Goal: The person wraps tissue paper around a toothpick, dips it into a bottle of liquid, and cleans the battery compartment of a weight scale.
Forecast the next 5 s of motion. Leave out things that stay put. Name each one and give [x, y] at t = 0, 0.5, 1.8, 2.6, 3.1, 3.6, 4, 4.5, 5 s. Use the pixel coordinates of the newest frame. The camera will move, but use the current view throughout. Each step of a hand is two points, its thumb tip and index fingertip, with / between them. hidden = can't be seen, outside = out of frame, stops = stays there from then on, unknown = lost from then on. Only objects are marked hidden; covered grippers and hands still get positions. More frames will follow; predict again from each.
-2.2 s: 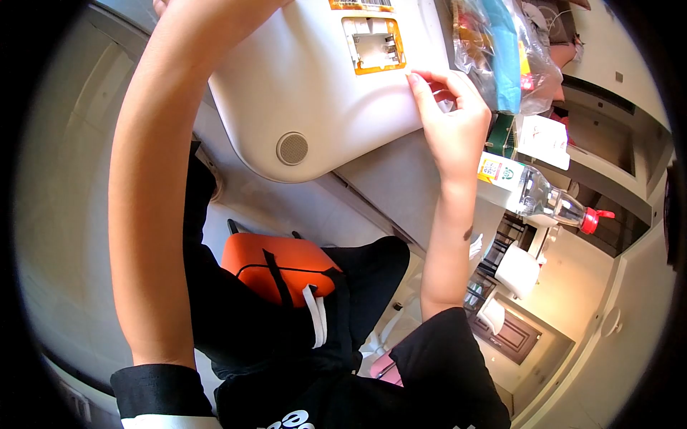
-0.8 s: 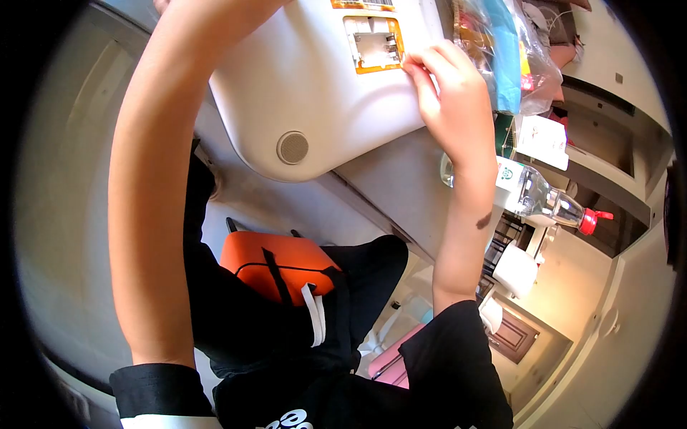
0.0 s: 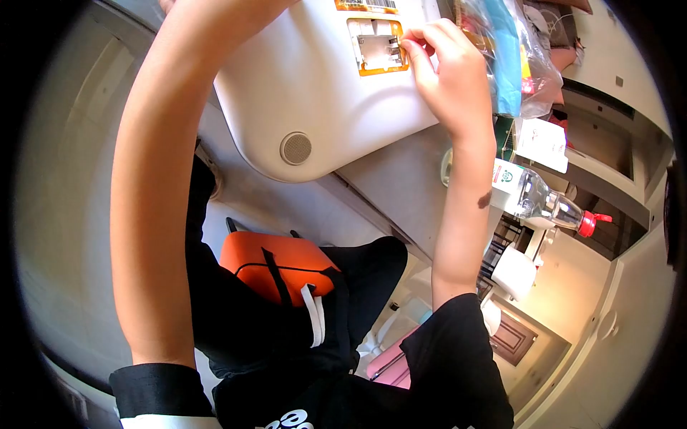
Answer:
right hand: [409, 43]/[411, 42] [408, 52]/[409, 52] [405, 50]/[408, 43] [409, 46]/[412, 43] [406, 37]/[409, 33] [405, 38]/[407, 35] [405, 46]/[408, 43] [404, 27]/[405, 23] [405, 43]/[408, 43]

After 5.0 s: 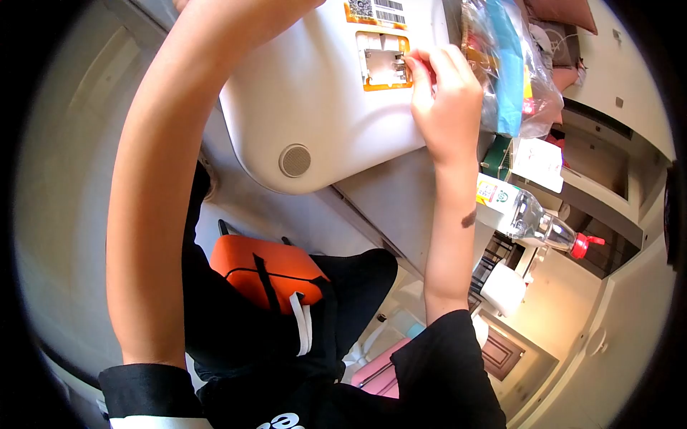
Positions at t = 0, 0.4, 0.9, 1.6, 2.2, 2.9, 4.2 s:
right hand: [412, 59]/[415, 59] [409, 49]/[413, 46] [409, 64]/[415, 61] [411, 62]/[414, 60] [410, 57]/[416, 54] [423, 52]/[423, 46] [420, 63]/[431, 36]

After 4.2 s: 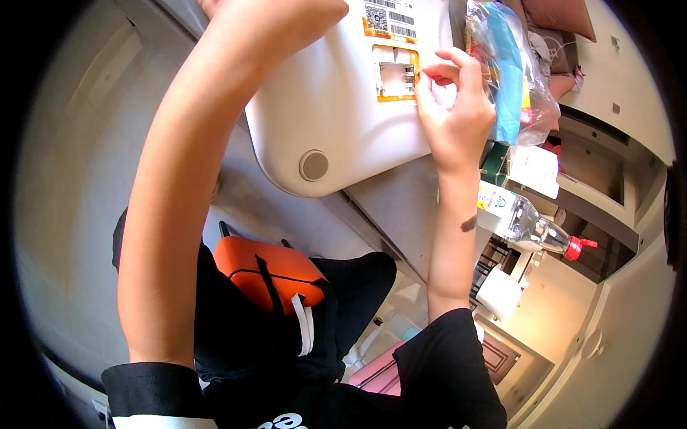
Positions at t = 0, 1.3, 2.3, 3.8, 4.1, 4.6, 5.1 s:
right hand: [427, 75]/[440, 51] [419, 71]/[447, 30] [422, 70]/[426, 69] [422, 89]/[426, 83] [422, 86]/[425, 79] [424, 72]/[426, 68] [425, 58]/[425, 52]

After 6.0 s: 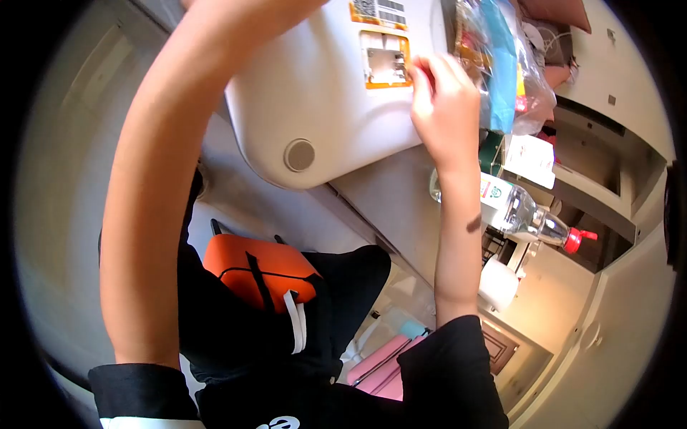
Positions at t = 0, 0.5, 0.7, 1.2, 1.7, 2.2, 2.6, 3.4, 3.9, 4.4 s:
white weight scale: [334, 83] [339, 79] [340, 80] [340, 80] [339, 81] [346, 75] [338, 82] stops
small scrap of orange tape: hidden [430, 67] [429, 72] [429, 74] [427, 82] hidden hidden hidden hidden hidden
right hand: [416, 68]/[415, 64] [437, 71]/[437, 69] [440, 75]/[438, 72] [432, 81]/[437, 72] [432, 86]/[437, 77] [408, 87]/[412, 80] [413, 88]/[415, 83] [400, 85]/[405, 81] [412, 87]/[416, 84] [417, 88]/[418, 82]

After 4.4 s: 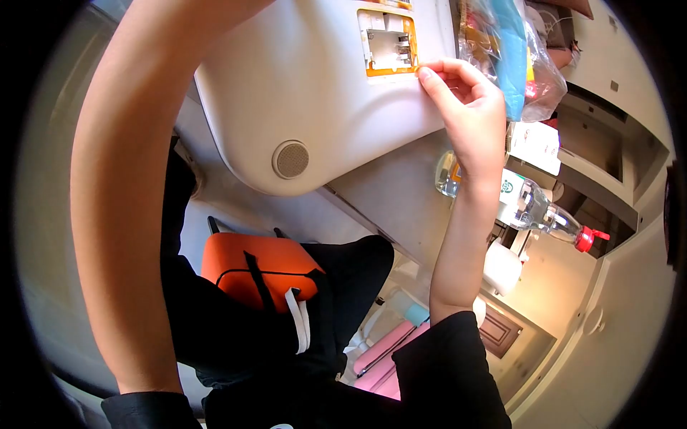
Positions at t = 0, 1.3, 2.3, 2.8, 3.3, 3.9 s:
right hand: [421, 73]/[422, 66] [423, 69]/[433, 61] [419, 53]/[417, 44] [419, 69]/[424, 58] [422, 66]/[423, 51] [423, 64]/[428, 59]

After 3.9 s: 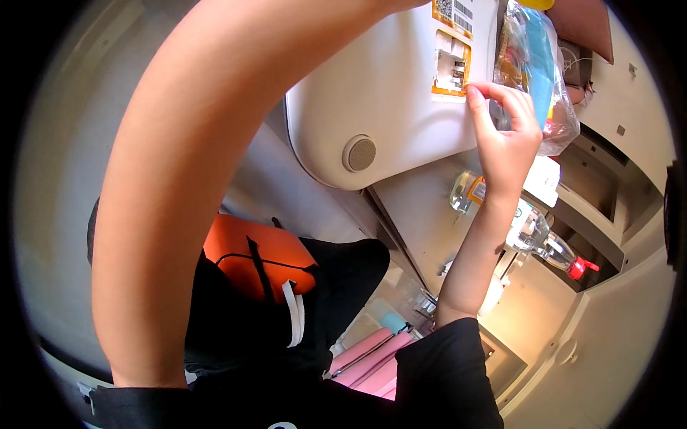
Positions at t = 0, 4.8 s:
right hand: [472, 90]/[477, 87] [467, 101]/[461, 84]

